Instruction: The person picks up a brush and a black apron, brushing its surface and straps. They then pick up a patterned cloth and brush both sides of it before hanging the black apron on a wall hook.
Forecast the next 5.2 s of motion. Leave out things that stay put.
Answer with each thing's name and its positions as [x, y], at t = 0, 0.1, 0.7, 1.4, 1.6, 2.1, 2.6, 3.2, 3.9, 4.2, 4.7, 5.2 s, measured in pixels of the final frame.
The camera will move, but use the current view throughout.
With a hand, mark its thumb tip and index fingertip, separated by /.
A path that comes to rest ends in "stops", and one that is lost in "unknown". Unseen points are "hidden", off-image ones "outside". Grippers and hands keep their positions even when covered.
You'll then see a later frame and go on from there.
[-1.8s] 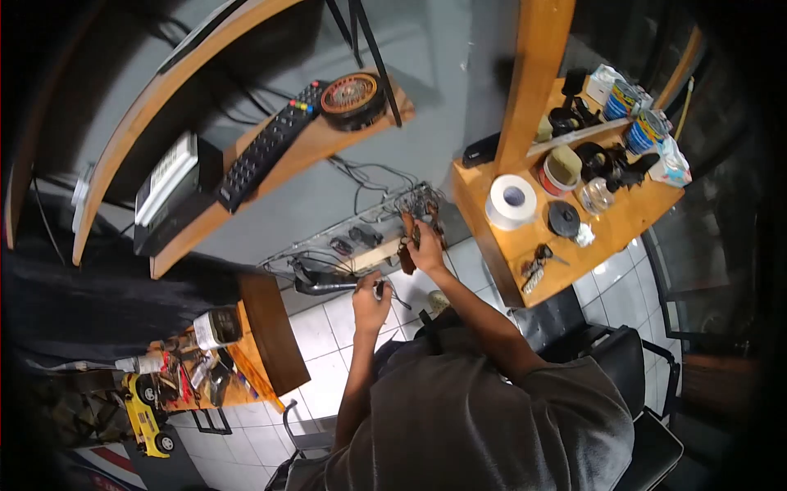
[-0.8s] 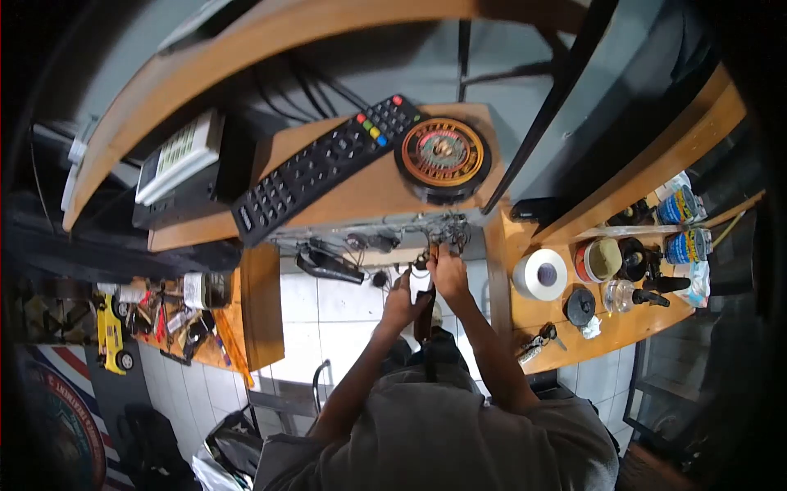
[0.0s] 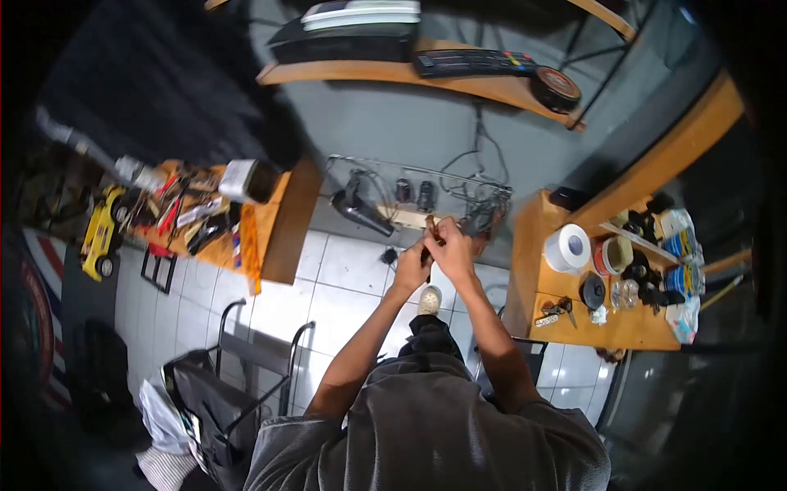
wooden brush with reddish bristles: [428, 245] [405, 250] [224, 457] [184, 482] [170, 482] [191, 490] outside outside outside outside outside outside
black leather apron with straps: [215, 417] [215, 417] [215, 417] [215, 417] [215, 417] [234, 455] [246, 483] outside outside outside outside [150, 475]
left hand: [431, 257]/[430, 242] [412, 263]/[411, 245] [268, 430]/[261, 426] [224, 489]/[213, 480] outside [227, 488]/[228, 490] outside outside outside outside outside [136, 483]/[133, 480]
right hand: [430, 233]/[441, 231] [404, 244]/[416, 241] [251, 440]/[243, 428] [207, 464]/[211, 466] [196, 475]/[198, 469] [214, 476]/[212, 471] outside outside outside outside outside outside/[142, 485]

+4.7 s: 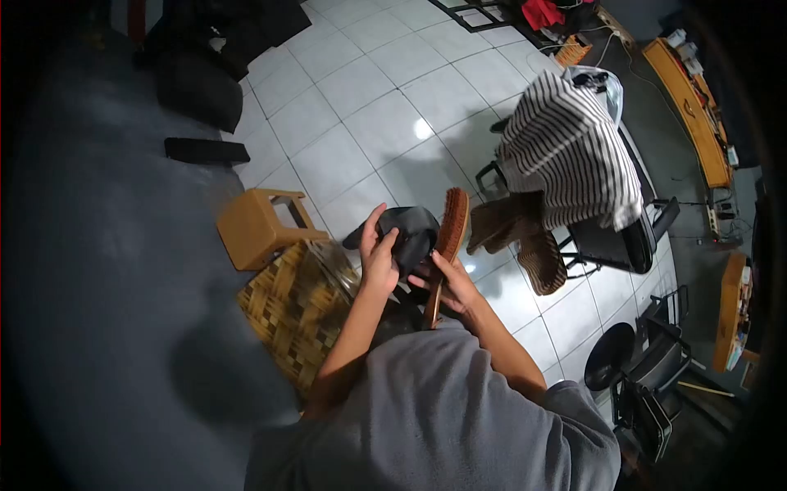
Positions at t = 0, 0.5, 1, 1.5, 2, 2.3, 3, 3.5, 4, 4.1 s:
wooden brush with reddish bristles: [448, 241] [352, 90] [379, 26] [403, 2] outside outside outside outside outside outside
black leather apron with straps: [408, 236] [346, 111] [356, 57] [389, 31] outside [431, 1] outside [386, 29] [385, 19] [386, 12]
left hand: [398, 228]/[387, 202] [320, 83]/[318, 71] [327, 21]/[337, 26] outside outside outside outside outside outside outside
right hand: [435, 251]/[429, 248] [319, 117]/[334, 99] [359, 38]/[368, 32] [406, 10]/[411, 7] outside outside outside [403, 4]/[405, 7] outside outside

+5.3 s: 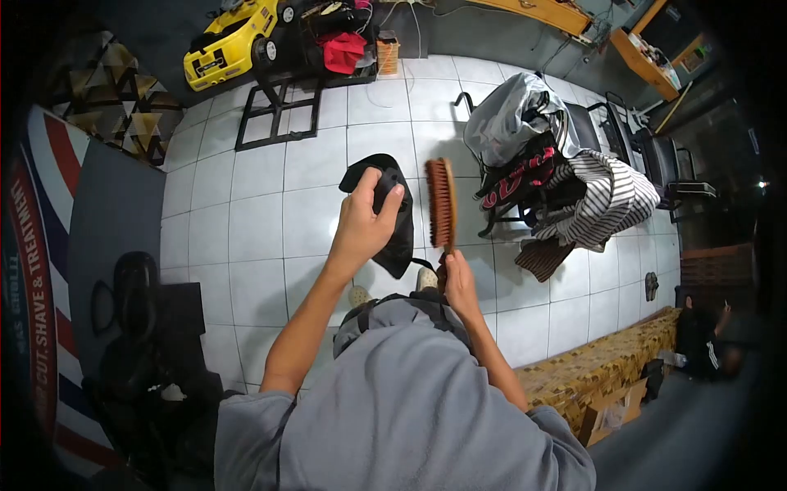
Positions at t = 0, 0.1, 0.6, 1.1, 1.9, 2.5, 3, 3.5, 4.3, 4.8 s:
wooden brush with reddish bristles: [443, 216] [432, 216] [472, 180] [456, 220] [434, 175] [440, 169] [444, 279] [388, 195] [414, 205] [454, 288]
black leather apron with straps: [391, 218] [399, 210] [441, 163] [467, 144] [439, 156] [427, 203] [405, 202] [414, 237] [414, 238] [413, 225]
left hand: [400, 190]/[387, 190] [404, 177]/[397, 179] [426, 122]/[417, 112] [457, 111]/[443, 91] [415, 131]/[394, 118] [381, 157]/[385, 163] [367, 170]/[369, 170] [375, 178]/[370, 184] [391, 199]/[388, 198] [377, 190]/[375, 199]
right hand: [451, 256]/[442, 265] [447, 254]/[442, 262] [477, 222]/[469, 231] [465, 247]/[468, 253] [449, 216]/[447, 218] [461, 208]/[454, 228] [456, 283]/[466, 290] [434, 229]/[431, 246] [452, 231]/[447, 255] [463, 290]/[470, 295]

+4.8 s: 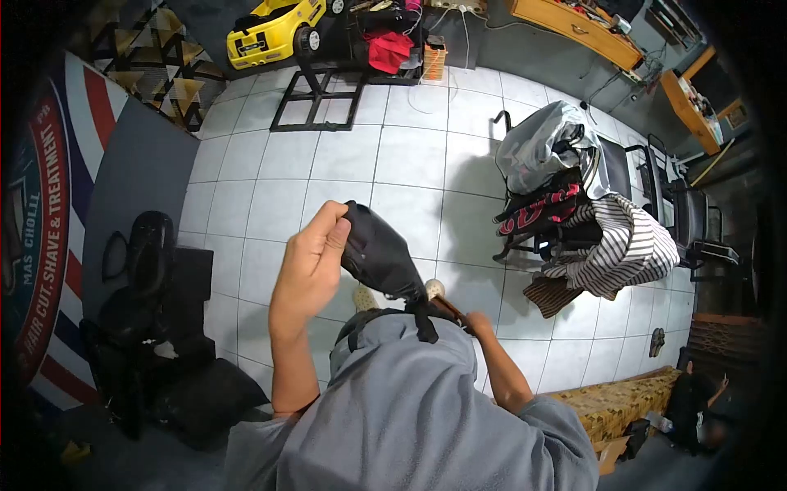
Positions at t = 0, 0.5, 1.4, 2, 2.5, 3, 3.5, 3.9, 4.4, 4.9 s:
wooden brush with reddish bristles: [450, 309] [400, 234] [391, 229] [419, 234] [439, 306] [377, 273] [422, 266] [357, 226] [391, 246] [392, 271]
black leather apron with straps: [379, 255] [384, 259] [391, 254] [377, 287] [358, 307] [355, 309] [334, 281] [325, 264] [297, 277] [285, 284]
left hand: [347, 216]/[348, 223] [354, 233]/[361, 247] [356, 266]/[353, 270] [329, 324]/[327, 322] [277, 350]/[274, 353] [296, 354]/[283, 341] [288, 289]/[262, 292] [288, 262]/[259, 266] [270, 256]/[250, 260] [244, 269]/[221, 274]
right hand: [458, 313]/[465, 319] [437, 255]/[434, 279] [427, 253]/[425, 275] [452, 257]/[450, 284] [444, 296]/[459, 300] [425, 278]/[430, 295] [437, 281]/[445, 292] [397, 254]/[406, 268] [412, 262]/[418, 282] [408, 287]/[415, 288]

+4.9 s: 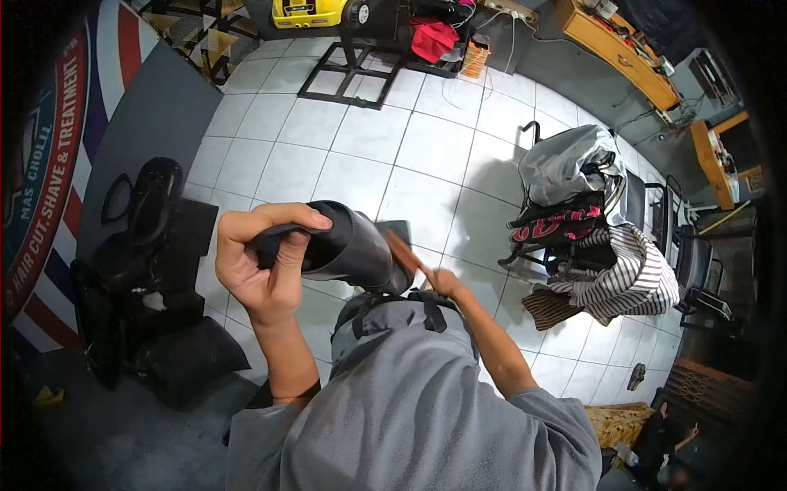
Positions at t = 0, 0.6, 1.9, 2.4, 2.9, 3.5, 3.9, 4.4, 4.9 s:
wooden brush with reddish bristles: [407, 257] [358, 206] [381, 263] [386, 235] [421, 206] [418, 200] [416, 195] [402, 185] [389, 176]
black leather apron with straps: [352, 249] [341, 266] [255, 252] [291, 237] [349, 244] [389, 228] [372, 215] [371, 186] [358, 194]
left hand: [305, 224]/[274, 226] [328, 221]/[304, 215] [258, 211]/[260, 206] [265, 193]/[272, 189] [323, 226]/[327, 183] [370, 206]/[378, 170] [355, 202]/[356, 172] [344, 164]/[340, 124] [337, 183]/[330, 151]
right hand: [420, 275]/[426, 277] [397, 243]/[394, 268] [386, 274]/[400, 282] [404, 252]/[417, 275] [436, 253]/[425, 271] [426, 303]/[431, 304] [441, 242]/[427, 264] [425, 283]/[436, 290] [416, 230]/[409, 251]

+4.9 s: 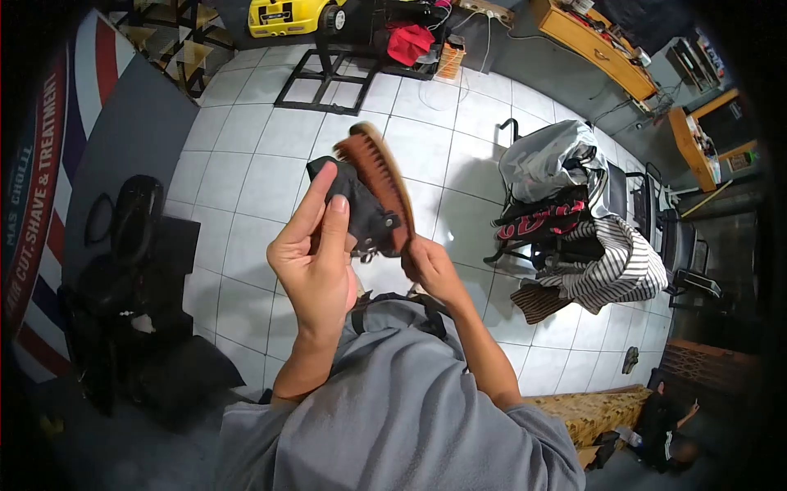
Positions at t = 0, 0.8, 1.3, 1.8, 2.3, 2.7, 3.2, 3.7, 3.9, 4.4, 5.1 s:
wooden brush with reddish bristles: [381, 187] [422, 196] [420, 268] [437, 180] [425, 281] [424, 188] [427, 257] [402, 220] [419, 272] [391, 223] [422, 211]
black leather apron with straps: [362, 211] [366, 180] [416, 164] [411, 183] [416, 202] [418, 228] [421, 243] [401, 226] [395, 229] [409, 244] [443, 254]
left hand: [340, 201]/[330, 167] [350, 174]/[324, 136] [403, 180]/[371, 118] [396, 185]/[381, 140] [393, 207]/[392, 165] [400, 213]/[405, 190] [375, 204]/[378, 183] [315, 209]/[318, 217] [313, 209]/[314, 219] [341, 225]/[337, 237] [381, 192]/[366, 212]
right hand: [412, 240]/[405, 260] [426, 257]/[413, 269] [422, 269]/[428, 281] [450, 240]/[431, 258] [432, 287]/[441, 299] [456, 237]/[446, 254] [439, 270]/[444, 282] [427, 242]/[428, 251] [431, 279]/[438, 290] [432, 262]/[429, 272] [455, 246]/[451, 269]

